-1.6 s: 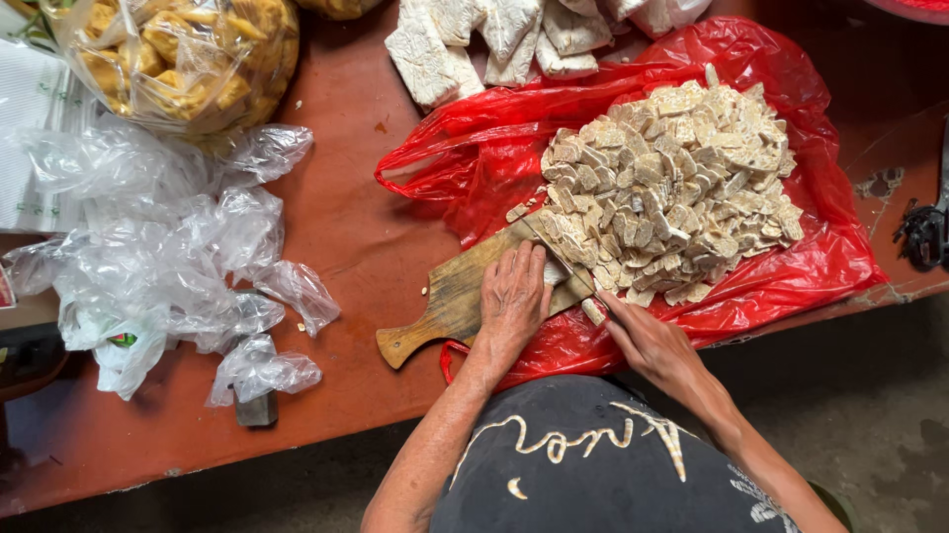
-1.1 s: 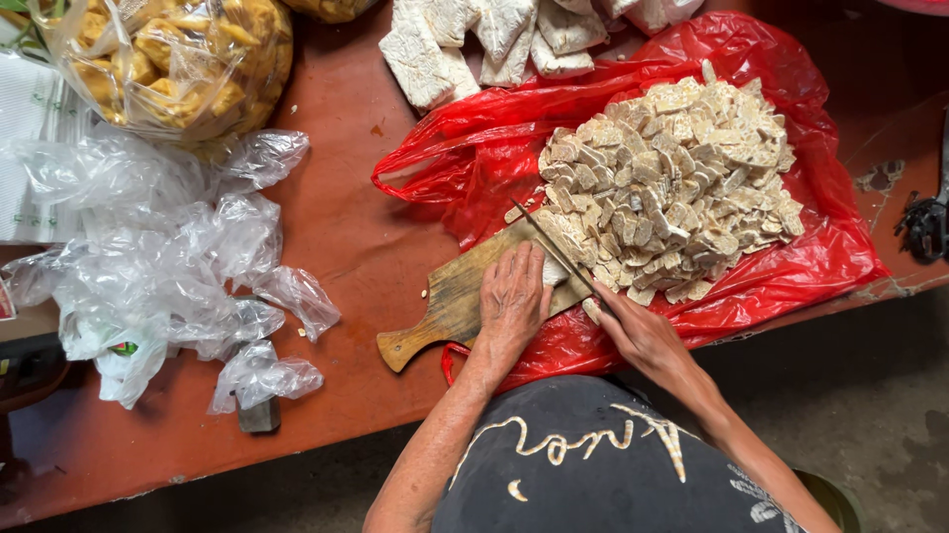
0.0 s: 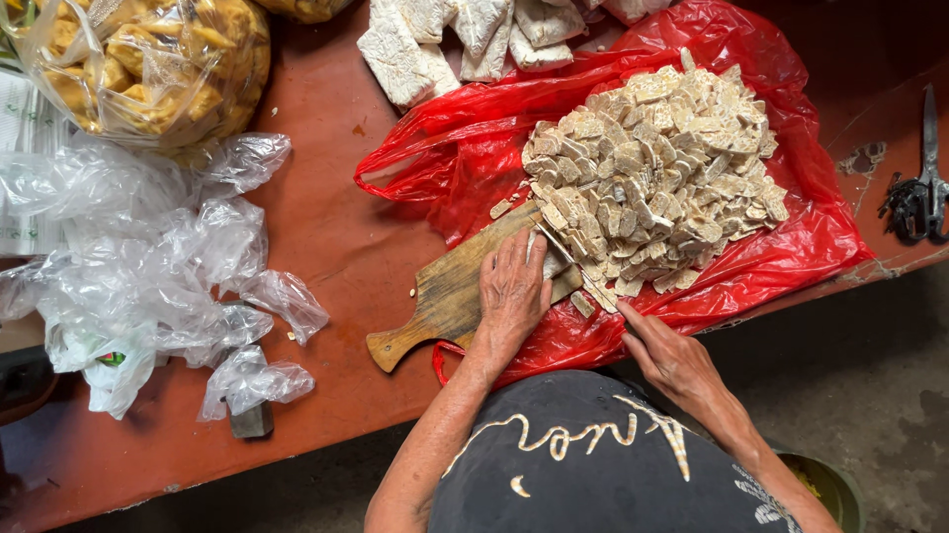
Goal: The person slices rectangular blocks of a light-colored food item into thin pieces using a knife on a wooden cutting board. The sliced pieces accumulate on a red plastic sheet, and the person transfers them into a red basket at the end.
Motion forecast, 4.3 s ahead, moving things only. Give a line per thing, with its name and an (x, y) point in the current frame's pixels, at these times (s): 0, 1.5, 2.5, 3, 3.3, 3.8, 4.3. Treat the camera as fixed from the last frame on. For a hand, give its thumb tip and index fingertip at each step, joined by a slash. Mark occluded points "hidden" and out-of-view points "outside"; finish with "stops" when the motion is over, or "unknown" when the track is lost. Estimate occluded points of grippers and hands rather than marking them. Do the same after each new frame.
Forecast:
kitchen knife: (572, 265) (555, 246) (569, 266) (562, 254) (554, 252) (564, 265) (561, 259)
right hand: (624, 340)/(618, 295) (598, 309)/(591, 276) (625, 346)/(616, 304) (610, 323)/(601, 284) (601, 323)/(595, 288) (612, 335)/(603, 297) (614, 335)/(603, 294)

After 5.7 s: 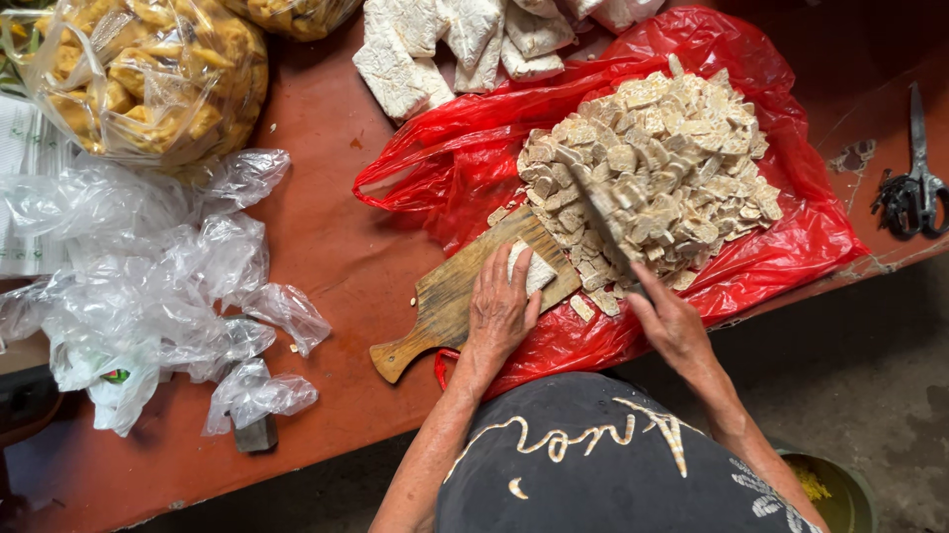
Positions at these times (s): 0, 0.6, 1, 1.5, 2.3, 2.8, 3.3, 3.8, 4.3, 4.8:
kitchen knife: (601, 222) (574, 262) (576, 262) (558, 243) (571, 267) (562, 252) (546, 240) (569, 269) (564, 240) (549, 254)
small white tempeh block: (531, 268) (548, 258) (549, 257) (547, 261) (547, 266) (549, 266) (548, 263) (546, 269) (540, 259) (539, 265)
left hand: (535, 294)/(525, 249) (548, 278)/(536, 232) (545, 281)/(536, 235) (541, 282)/(537, 238) (542, 285)/(535, 242) stops
right hand: (630, 298)/(633, 260) (627, 338)/(620, 297) (628, 340)/(621, 297) (602, 310)/(596, 271) (626, 342)/(617, 300) (604, 313)/(598, 273) (589, 304)/(581, 272) (619, 339)/(611, 299) (610, 310)/(604, 271) (594, 319)/(586, 282)

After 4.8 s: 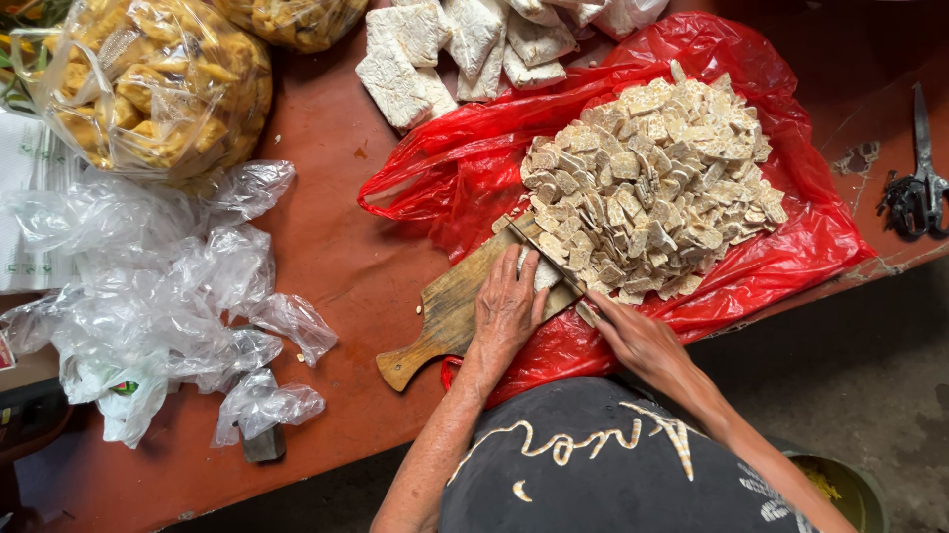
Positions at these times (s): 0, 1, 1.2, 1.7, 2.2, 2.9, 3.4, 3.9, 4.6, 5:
kitchen knife: (552, 262) (563, 246) (569, 253) (559, 251) (578, 275) (578, 275) (578, 270) (551, 254) (539, 240) (573, 273)
right hand: (598, 326)/(589, 289) (598, 308)/(595, 272) (611, 319)/(606, 283) (601, 316)/(593, 284) (624, 341)/(616, 300) (624, 343)/(617, 305) (625, 333)/(617, 293) (598, 318)/(587, 282) (585, 304)/(577, 265) (624, 342)/(615, 305)

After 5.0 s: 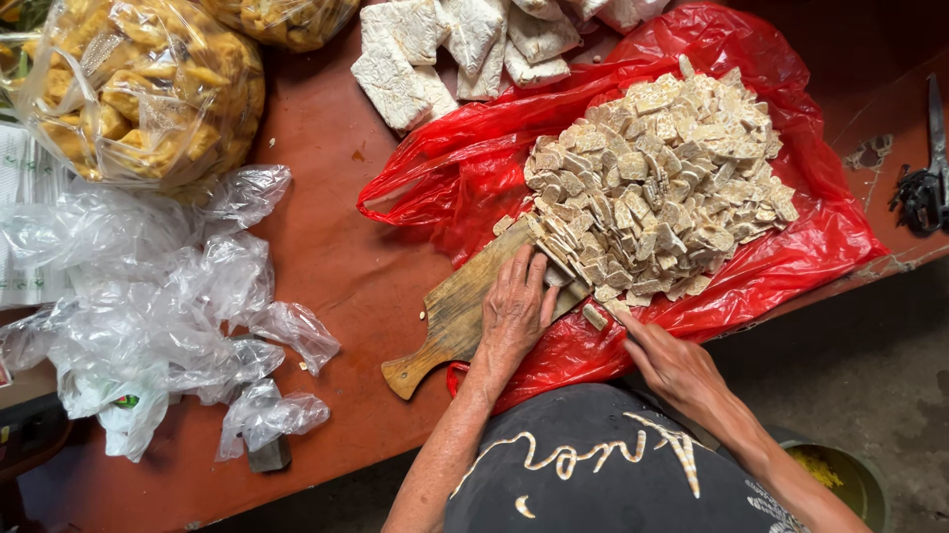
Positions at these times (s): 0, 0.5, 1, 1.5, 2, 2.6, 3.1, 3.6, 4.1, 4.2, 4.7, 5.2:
kitchen knife: (575, 275) (577, 278) (563, 255) (549, 262) (571, 284) (558, 274) (548, 261) (542, 263) (545, 264) (528, 250) (546, 271) (554, 279)
left hand: (554, 289)/(541, 255) (555, 290)/(539, 254) (546, 281)/(539, 257) (543, 278)/(536, 258) (540, 277)/(533, 259) (541, 279)/(531, 262) (542, 278)/(534, 262) (542, 279)/(534, 263) (541, 277)/(532, 263) stops
right hand: (628, 346)/(619, 308) (630, 353)/(623, 313) (609, 323)/(602, 286) (598, 328)/(590, 290) (619, 352)/(610, 313) (618, 351)/(606, 311) (598, 331)/(591, 292) (590, 325)/(581, 293) (592, 328)/(584, 291) (577, 314)/(569, 279) (594, 339)/(588, 301) (608, 352)/(599, 312)

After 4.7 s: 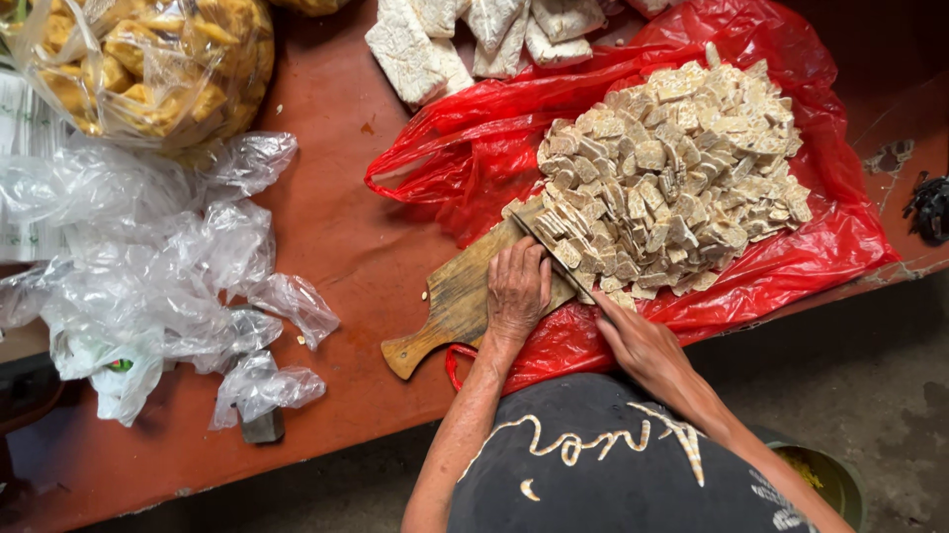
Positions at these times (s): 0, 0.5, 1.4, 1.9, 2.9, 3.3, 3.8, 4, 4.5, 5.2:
kitchen knife: (555, 256) (562, 265) (578, 238) (658, 179) (681, 241) (601, 244) (604, 234) (553, 252) (563, 256) (554, 268)
wide white tempeh block: hidden hidden hidden hidden outside (575, 20) (547, 253) (538, 251) (543, 260) (547, 258)
left hand: (546, 262)/(539, 248) (542, 262)/(537, 248) (505, 257)/(496, 234) (510, 263)/(505, 242) outside (533, 16)/outside (522, 244)/(517, 225) (510, 242)/(491, 225) (547, 165)/(546, 170) (527, 161)/(531, 162)
right hand: (599, 327)/(595, 288) (612, 340)/(605, 300) (618, 309)/(617, 275) (683, 264)/(693, 226) (704, 327)/(705, 293) (642, 311)/(636, 280) (640, 315)/(642, 278) (610, 330)/(604, 289) (593, 331)/(586, 291) (605, 335)/(597, 296)

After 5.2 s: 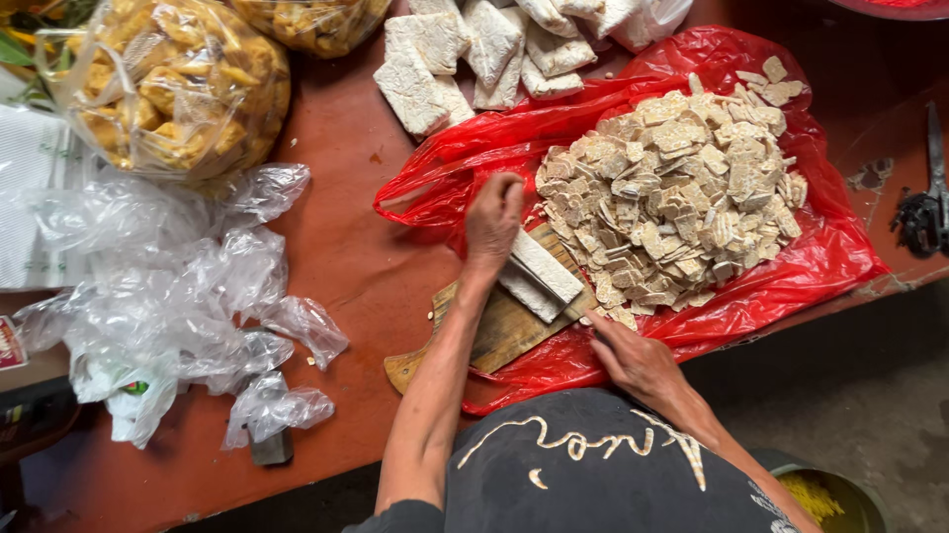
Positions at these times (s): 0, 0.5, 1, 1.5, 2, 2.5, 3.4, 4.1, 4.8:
kitchen knife: (546, 286) (566, 268) (571, 270) (572, 280) (575, 284) (574, 282) (535, 247) (555, 275) (552, 249)
left hand: (515, 185)/(518, 186) (518, 301)/(551, 257) (544, 301)/(536, 248) (538, 294)/(534, 250) (536, 292)/(533, 251) (539, 296)/(532, 254) (541, 300)/(532, 257) (542, 301)/(530, 261) (534, 304)/(526, 254)
right hand: (598, 349)/(588, 311) (609, 332)/(606, 295) (615, 341)/(611, 300) (618, 355)/(613, 311) (626, 360)/(617, 317) (625, 359)/(617, 315) (582, 315)/(575, 276) (608, 347)/(598, 306) (588, 311)/(585, 274)

